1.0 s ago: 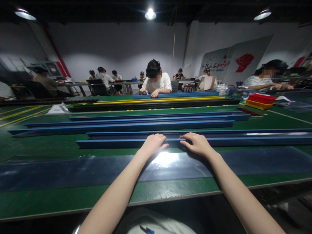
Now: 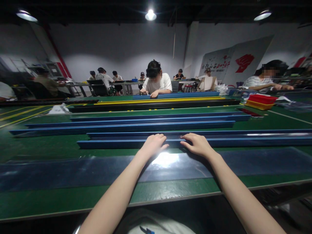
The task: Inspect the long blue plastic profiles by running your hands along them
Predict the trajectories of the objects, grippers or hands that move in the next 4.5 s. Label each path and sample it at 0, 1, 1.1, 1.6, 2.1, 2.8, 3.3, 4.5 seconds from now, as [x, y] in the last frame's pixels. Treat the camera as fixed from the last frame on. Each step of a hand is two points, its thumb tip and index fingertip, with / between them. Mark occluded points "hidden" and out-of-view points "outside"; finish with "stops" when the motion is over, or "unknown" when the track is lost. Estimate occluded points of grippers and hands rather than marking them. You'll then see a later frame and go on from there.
long blue plastic U-channel profile: [213, 139] [212, 139] [212, 139] [213, 139] [213, 139] [213, 139] [220, 139] [225, 139]
right hand: [182, 142]/[180, 139] [182, 142]/[180, 138] [181, 142]/[180, 139] [179, 142]/[178, 140] [179, 142]/[179, 142] [181, 142]/[184, 145] [187, 141]/[189, 144] [185, 141]/[190, 144]

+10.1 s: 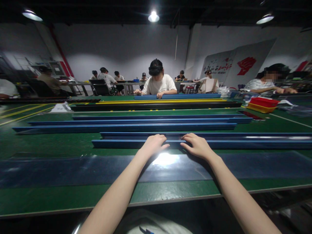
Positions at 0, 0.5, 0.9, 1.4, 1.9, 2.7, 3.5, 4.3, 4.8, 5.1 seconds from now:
long blue plastic U-channel profile: [227, 141] [227, 141] [227, 141] [227, 141] [227, 141] [227, 141] [229, 141] [231, 141] [240, 141] [240, 141]
left hand: [169, 145]/[167, 143] [169, 145]/[167, 142] [169, 145]/[167, 143] [169, 145]/[166, 143] [169, 145]/[166, 143] [169, 145]/[166, 144] [167, 146]/[162, 142] stops
right hand: [182, 144]/[181, 141] [182, 144]/[181, 142] [182, 144]/[181, 142] [182, 143]/[180, 141] [182, 143]/[180, 141] [180, 144]/[180, 142] [179, 143]/[180, 144] [178, 142]/[177, 145] [188, 142]/[187, 145] [186, 143]/[182, 142]

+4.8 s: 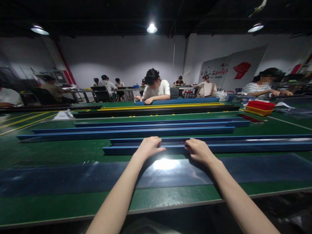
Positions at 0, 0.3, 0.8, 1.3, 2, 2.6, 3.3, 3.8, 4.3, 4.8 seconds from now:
long blue plastic U-channel profile: [236, 144] [236, 145] [235, 145] [232, 145] [226, 146] [225, 146] stops
left hand: [165, 149]/[159, 148] [166, 149]/[161, 149] [168, 150]/[164, 148] [166, 152]/[165, 149] [141, 152]/[140, 150] [137, 152]/[135, 150] [137, 152]/[136, 149] [137, 152]/[137, 148] stops
right hand: [187, 147]/[186, 150] [185, 148]/[182, 147] [179, 149]/[179, 148] [178, 148]/[180, 149] [161, 150]/[166, 149] [147, 151]/[151, 149] stops

